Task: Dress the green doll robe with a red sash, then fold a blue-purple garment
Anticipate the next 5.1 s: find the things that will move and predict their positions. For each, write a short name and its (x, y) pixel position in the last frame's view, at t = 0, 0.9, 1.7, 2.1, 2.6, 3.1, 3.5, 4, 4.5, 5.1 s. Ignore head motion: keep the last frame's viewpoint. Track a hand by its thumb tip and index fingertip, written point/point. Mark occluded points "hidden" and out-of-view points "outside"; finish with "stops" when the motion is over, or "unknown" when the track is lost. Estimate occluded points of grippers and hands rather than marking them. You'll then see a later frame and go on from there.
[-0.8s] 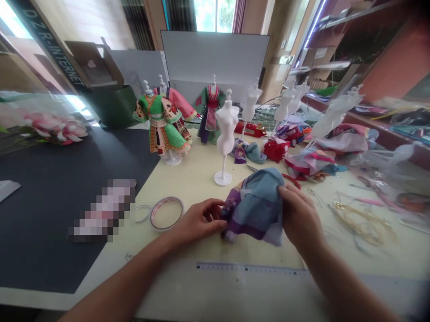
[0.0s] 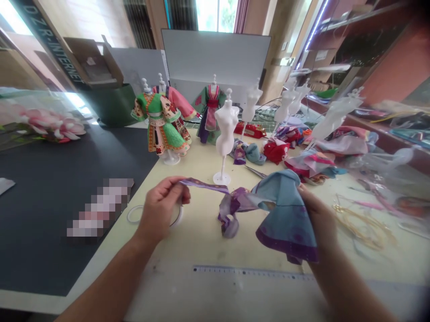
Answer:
blue and purple doll robe: (281, 215) (280, 228) (271, 239) (245, 216) (242, 277) (256, 226) (228, 281) (236, 274) (227, 274) (227, 275)
purple patterned fabric sash: (220, 199) (177, 207) (172, 202) stops
left hand: (184, 184)/(188, 181) (217, 223)/(218, 228) (235, 228)/(237, 229) (196, 194)/(196, 192) (163, 201)/(157, 194) (200, 166)/(204, 167) (167, 302)/(183, 286) (237, 247)/(236, 250) (207, 222)/(207, 225) (169, 252)/(164, 249)
right hand: (293, 185)/(290, 191) (290, 193)/(294, 203) unknown

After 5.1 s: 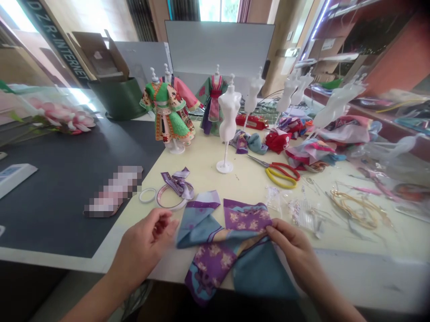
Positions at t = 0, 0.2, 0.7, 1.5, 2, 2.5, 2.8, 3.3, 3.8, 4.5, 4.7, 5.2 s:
blue and purple doll robe: (228, 243) (229, 245) (238, 235) (225, 227) (222, 250) (221, 244) (222, 245) (223, 242) (217, 238) (218, 235) (220, 233) (217, 232)
left hand: (177, 223)/(173, 222) (198, 239)/(201, 224) (180, 218)/(185, 220) (179, 194)/(177, 203) (189, 212)/(188, 207) (194, 291)/(211, 293) (197, 292)/(209, 290) (235, 288)/(246, 292) (244, 251)/(249, 258) (241, 251)/(252, 256) (248, 251)/(253, 259) (262, 251)/(258, 265)
right hand: (265, 226)/(264, 236) (263, 230)/(260, 236) (280, 220)/(274, 220) (276, 221)/(267, 210) (272, 204)/(269, 200) (298, 273)/(294, 264) (332, 296)/(326, 287) (273, 273)/(262, 274) (260, 259)/(257, 269) (270, 268)/(263, 268) (275, 267)/(265, 269) (276, 266)/(264, 269)

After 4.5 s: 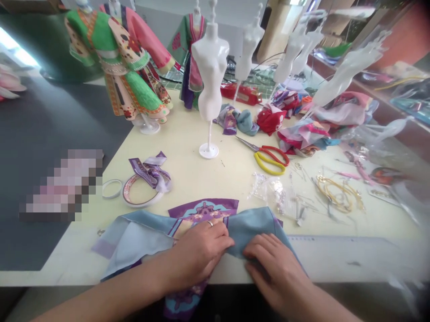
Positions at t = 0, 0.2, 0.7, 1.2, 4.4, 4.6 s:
blue and purple doll robe: (198, 233) (200, 231) (197, 230) (198, 229) (215, 216) (216, 218)
left hand: (223, 247)/(233, 251) (230, 249)/(235, 255) (244, 249)/(240, 261) (240, 250)/(238, 266) (181, 305)/(193, 278) (205, 289)/(209, 253)
right hand: (252, 261)/(244, 262) (256, 260)/(246, 262) (258, 259)/(246, 263) (255, 260)/(245, 261) (244, 161)/(247, 168) (246, 161)/(249, 168)

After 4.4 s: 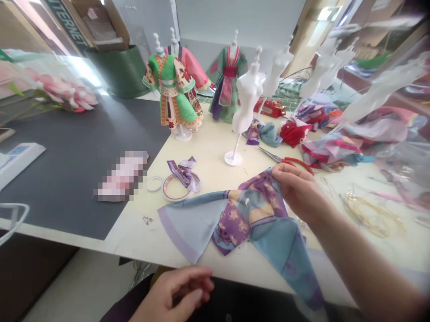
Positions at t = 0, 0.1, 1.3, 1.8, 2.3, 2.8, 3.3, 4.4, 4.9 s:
blue and purple doll robe: (245, 215) (248, 215) (207, 243) (194, 250) (210, 245) (226, 223) (225, 224) (224, 247) (225, 248)
left hand: (211, 287)/(219, 269) (233, 277)/(234, 250) (174, 264)/(172, 256) unknown

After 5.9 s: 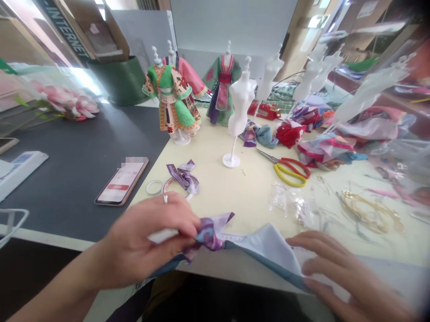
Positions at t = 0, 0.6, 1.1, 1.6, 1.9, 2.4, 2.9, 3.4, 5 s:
blue and purple doll robe: (222, 243) (227, 258) (229, 260) (230, 258) (227, 252) (226, 254) (225, 255) (229, 252) (222, 258)
left hand: (190, 235)/(195, 243) (209, 297)/(220, 290) (215, 300)/(210, 309) (213, 304)/(221, 304) (213, 305)/(226, 308) (220, 303)/(227, 304) (220, 298)/(226, 300) (210, 263)/(213, 261) (181, 212)/(183, 220)
right hand: (309, 280)/(300, 275) (251, 276)/(243, 284) (244, 308)/outside (247, 299)/(246, 307) (238, 274)/(228, 267) (240, 263)/(237, 276) (247, 241)/(248, 252) (254, 234)/(260, 248) (249, 247)/(261, 260)

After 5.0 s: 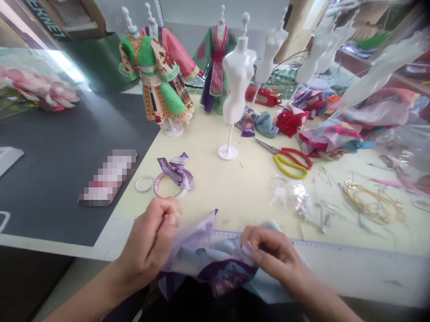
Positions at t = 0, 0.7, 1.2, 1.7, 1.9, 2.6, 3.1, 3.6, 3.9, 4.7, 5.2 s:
blue and purple doll robe: (218, 261) (217, 261) (217, 259) (217, 260) (217, 261) (218, 258) (232, 254) (244, 283) (228, 201) (223, 208) (223, 208)
right hand: (247, 248)/(261, 263) (253, 237)/(264, 251) (257, 233)/(265, 245) (256, 231)/(263, 242) (256, 232)/(263, 243) (255, 228)/(261, 237) (271, 243)/(278, 254) (321, 288)/(322, 293) (251, 156)/(252, 150) (257, 199)/(252, 198) (257, 201)/(251, 200)

